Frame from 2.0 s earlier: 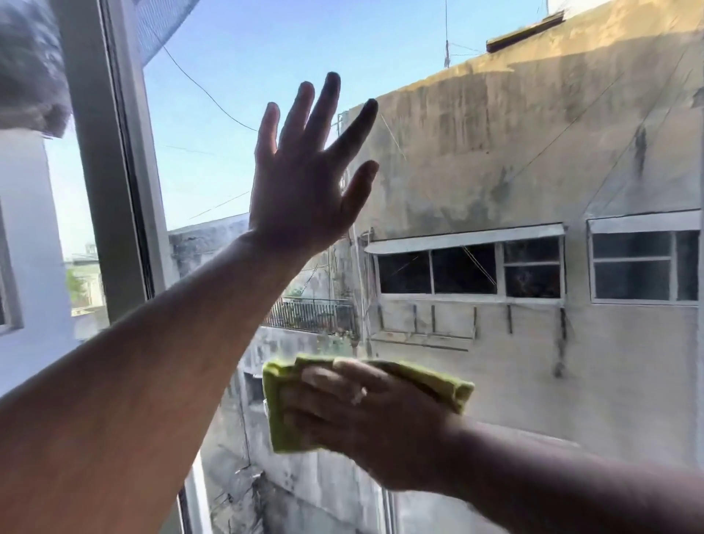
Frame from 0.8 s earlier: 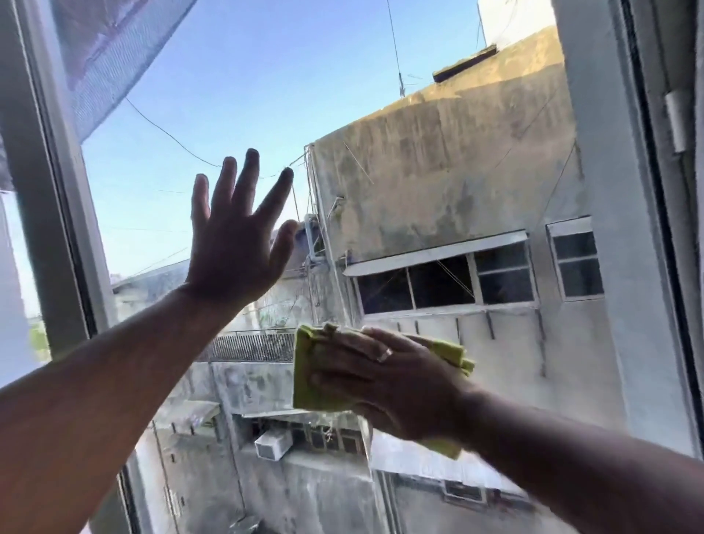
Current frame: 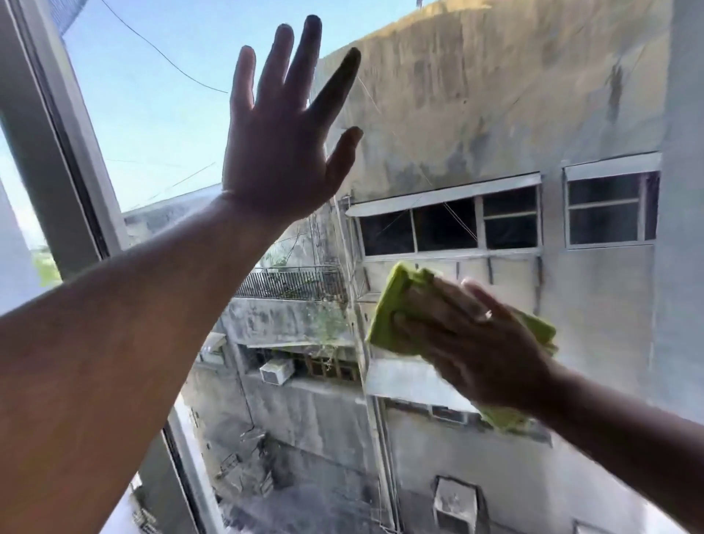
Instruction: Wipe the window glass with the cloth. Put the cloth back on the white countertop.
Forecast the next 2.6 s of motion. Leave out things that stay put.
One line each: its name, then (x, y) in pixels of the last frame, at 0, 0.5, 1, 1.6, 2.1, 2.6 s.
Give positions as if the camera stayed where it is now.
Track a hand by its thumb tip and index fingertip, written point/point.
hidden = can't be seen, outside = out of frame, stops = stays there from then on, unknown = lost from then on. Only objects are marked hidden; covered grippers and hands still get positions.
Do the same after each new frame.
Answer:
folded green cloth: (456, 336) (511, 223) (341, 328) (310, 379) outside outside
left hand: (357, 123)/(346, 49) (349, 121)/(343, 55) (315, 130)/(306, 65) (276, 368)/(269, 351) outside outside
right hand: (425, 340)/(395, 304) (468, 224)/(441, 185) (323, 357)/(282, 329) (331, 380)/(341, 293) outside outside

